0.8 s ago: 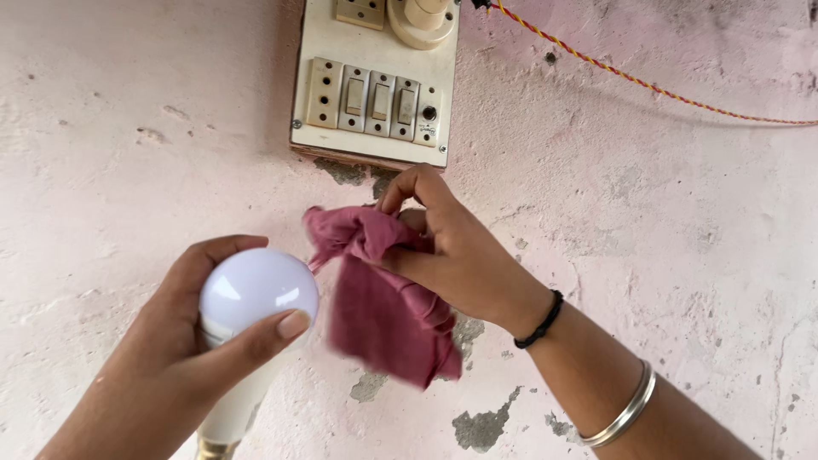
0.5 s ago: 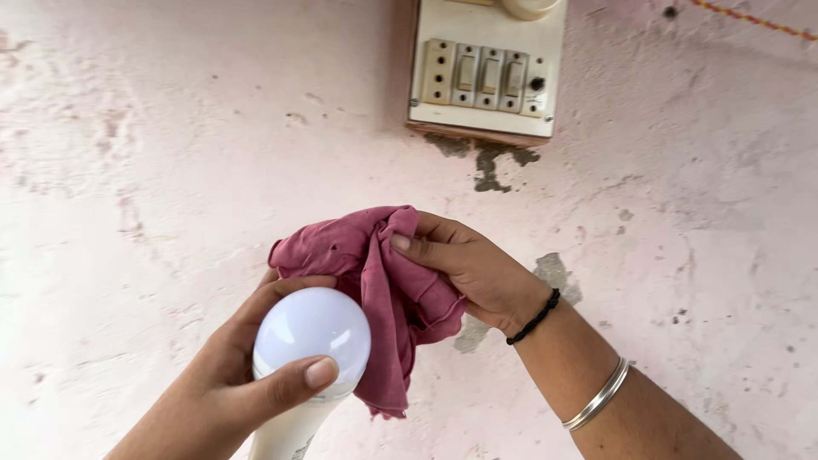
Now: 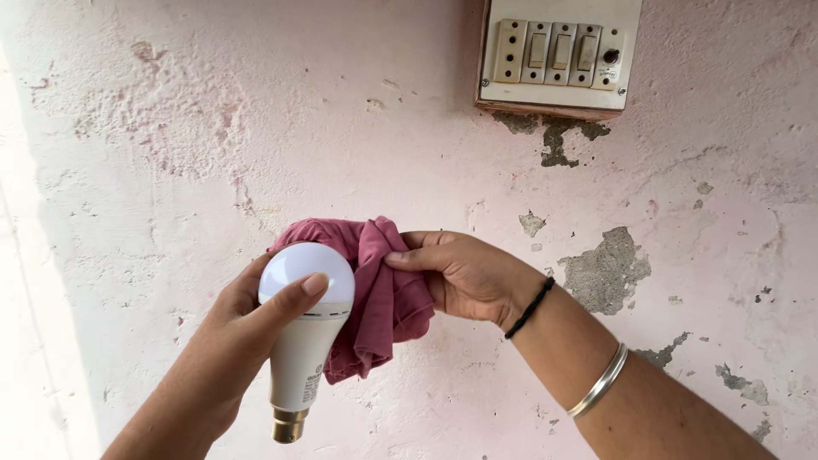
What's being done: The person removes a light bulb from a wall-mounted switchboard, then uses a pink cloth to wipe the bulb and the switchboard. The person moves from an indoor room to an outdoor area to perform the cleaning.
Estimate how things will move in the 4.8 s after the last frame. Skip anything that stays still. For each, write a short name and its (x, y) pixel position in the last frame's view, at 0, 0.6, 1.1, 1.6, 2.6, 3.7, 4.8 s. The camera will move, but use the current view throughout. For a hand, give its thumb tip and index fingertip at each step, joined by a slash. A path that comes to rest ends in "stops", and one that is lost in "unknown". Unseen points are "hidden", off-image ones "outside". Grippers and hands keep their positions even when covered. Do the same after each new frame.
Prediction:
white LED light bulb: (304, 326) (245, 361) (224, 397) (225, 384) (338, 321) (407, 280) hidden
pink cloth: (373, 287) (345, 313) (326, 312) (351, 294) (378, 319) (456, 300) (391, 304)
left hand: (315, 278)/(306, 271) (228, 308)/(252, 294) (217, 341)/(238, 333) (211, 326)/(232, 320) (295, 291)/(323, 288) (425, 306)/(386, 262) (363, 402)/(350, 357)
right hand: (391, 250)/(368, 249) (338, 236)/(315, 259) (336, 285)/(342, 278) (348, 224)/(348, 230) (385, 345)/(389, 275) (473, 304)/(465, 250) outside/(339, 425)

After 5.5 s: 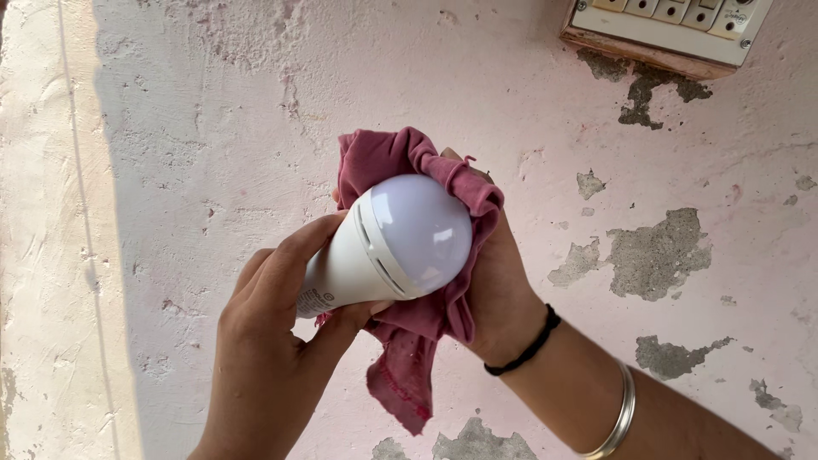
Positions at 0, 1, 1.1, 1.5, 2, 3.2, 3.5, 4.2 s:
white LED light bulb: (383, 249) (454, 253) (453, 245) (382, 207) (368, 248) (90, 265) (102, 376) (170, 445)
pink cloth: (441, 291) (533, 267) (519, 268) (467, 240) (434, 286) (59, 366) (151, 385) (186, 389)
left hand: (379, 300)/(338, 223) (459, 310)/(414, 223) (462, 296)/(422, 227) (407, 292)/(399, 267) (378, 261)/(359, 236) outside/(136, 254) outside/(139, 289) (80, 375)/(213, 351)
right hand: (471, 171)/(394, 193) (531, 158)/(483, 153) (541, 162)/(486, 152) (464, 259)/(487, 185) (403, 332)/(456, 246) (37, 442)/(106, 288) (141, 293)/(156, 241) (213, 399)/(148, 366)

